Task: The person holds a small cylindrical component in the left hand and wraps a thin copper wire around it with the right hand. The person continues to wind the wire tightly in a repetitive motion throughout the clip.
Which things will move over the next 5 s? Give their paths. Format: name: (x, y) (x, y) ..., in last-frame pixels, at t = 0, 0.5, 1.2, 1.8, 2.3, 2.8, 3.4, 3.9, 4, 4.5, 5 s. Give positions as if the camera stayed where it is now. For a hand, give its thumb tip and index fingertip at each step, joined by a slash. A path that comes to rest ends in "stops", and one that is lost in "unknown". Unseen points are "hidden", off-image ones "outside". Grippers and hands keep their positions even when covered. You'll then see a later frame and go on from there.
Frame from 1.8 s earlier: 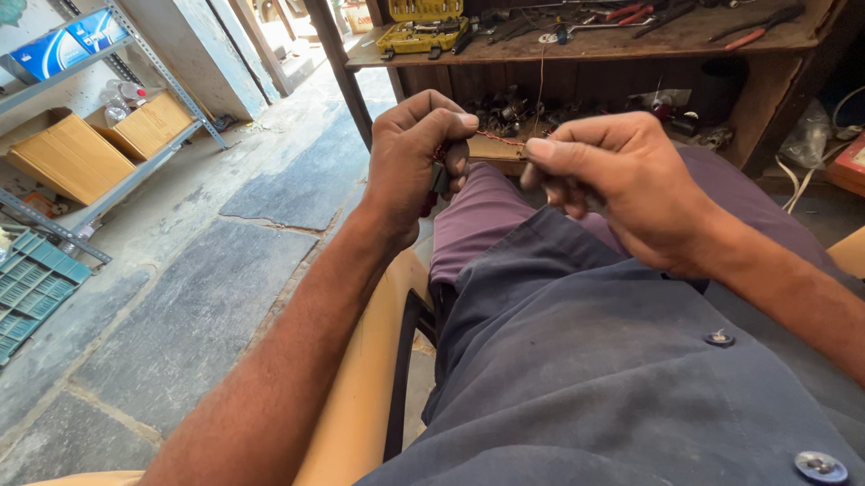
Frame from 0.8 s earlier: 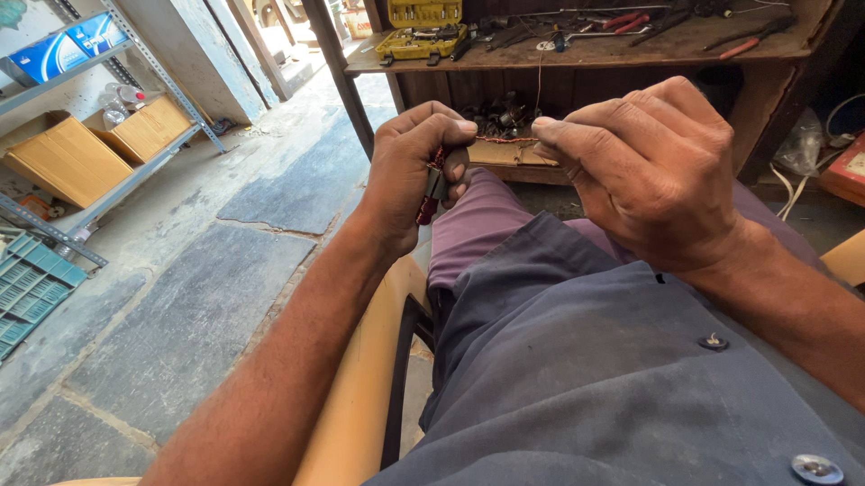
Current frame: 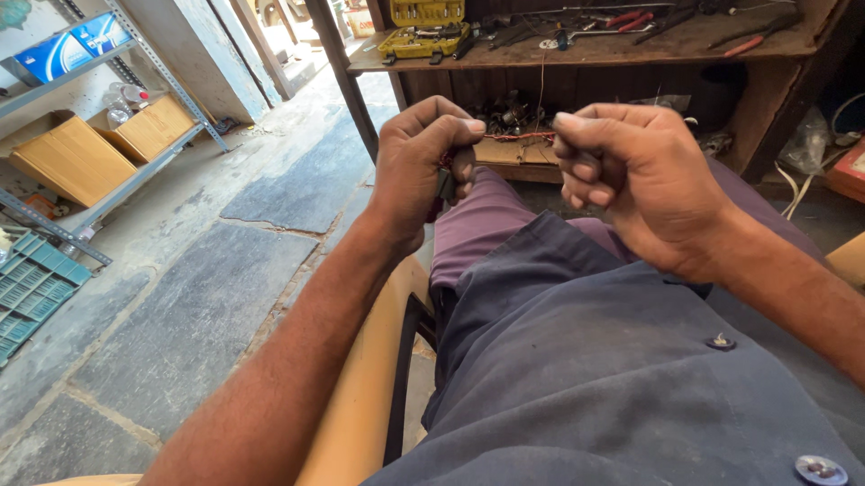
left hand: (475, 121)/(470, 135) (463, 115)/(464, 128) (468, 121)/(465, 133) (474, 122)/(470, 134) (476, 121)/(466, 135) (471, 121)/(466, 137) (457, 119)/(458, 129) stops
right hand: (572, 121)/(567, 150) (559, 124)/(567, 115) (557, 130)/(566, 129) (570, 112)/(566, 121) (566, 127)/(568, 171) (581, 111)/(567, 115) (550, 145)/(577, 48) (565, 152)/(540, 138) (571, 155)/(547, 140) (549, 156)/(542, 136) (547, 168)/(548, 157)

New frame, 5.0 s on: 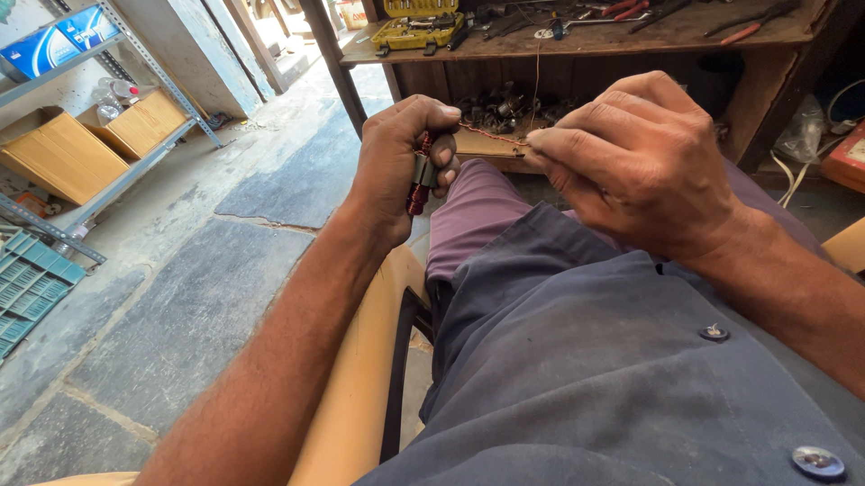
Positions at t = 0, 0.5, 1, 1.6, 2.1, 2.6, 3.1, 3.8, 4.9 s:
small metal-core coil component: (423, 171) (439, 181) (427, 172) stops
thin twisted copper wire: (495, 135) (519, 147) (508, 128) (501, 130) (503, 137) (494, 149) (490, 151) (498, 141) (505, 136)
left hand: (448, 110)/(450, 122) (468, 117)/(462, 129) (450, 111)/(448, 125) stops
right hand: (539, 158)/(539, 147) (569, 133)/(583, 165) (541, 144)/(550, 107) (545, 124)/(539, 119) (550, 151)/(566, 152) (528, 169)/(528, 166) (533, 166)/(530, 149) (545, 149)/(525, 147) (553, 143)/(554, 151)

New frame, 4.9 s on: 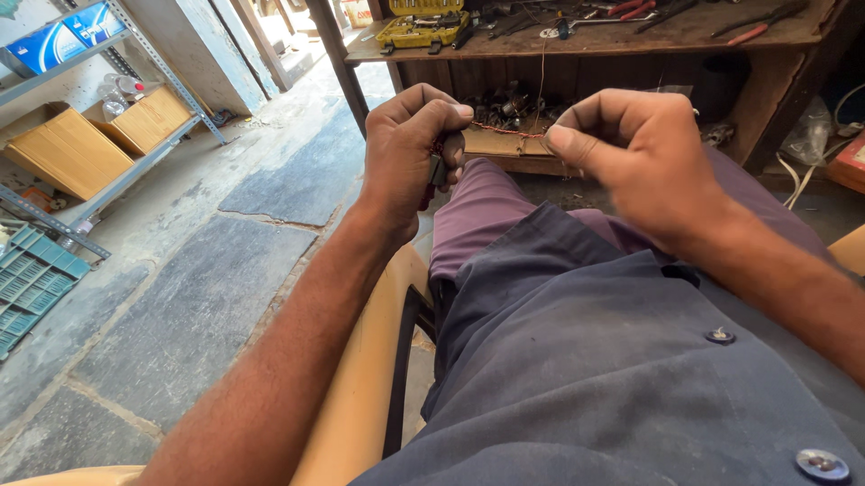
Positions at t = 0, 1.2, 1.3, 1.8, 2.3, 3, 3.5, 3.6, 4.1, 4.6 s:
thin twisted copper wire: (512, 131) (498, 149) (498, 155) (497, 130) (510, 130) (501, 135) (504, 132) (505, 132) (497, 136) (507, 130)
right hand: (559, 139)/(561, 147) (536, 179)/(548, 166) (533, 195)/(547, 179) (538, 168)/(542, 124) (543, 124)/(561, 124) (526, 164)/(539, 118) (539, 144)/(557, 137) (532, 141)/(548, 143) (540, 155)/(539, 158) (546, 136)/(562, 127)

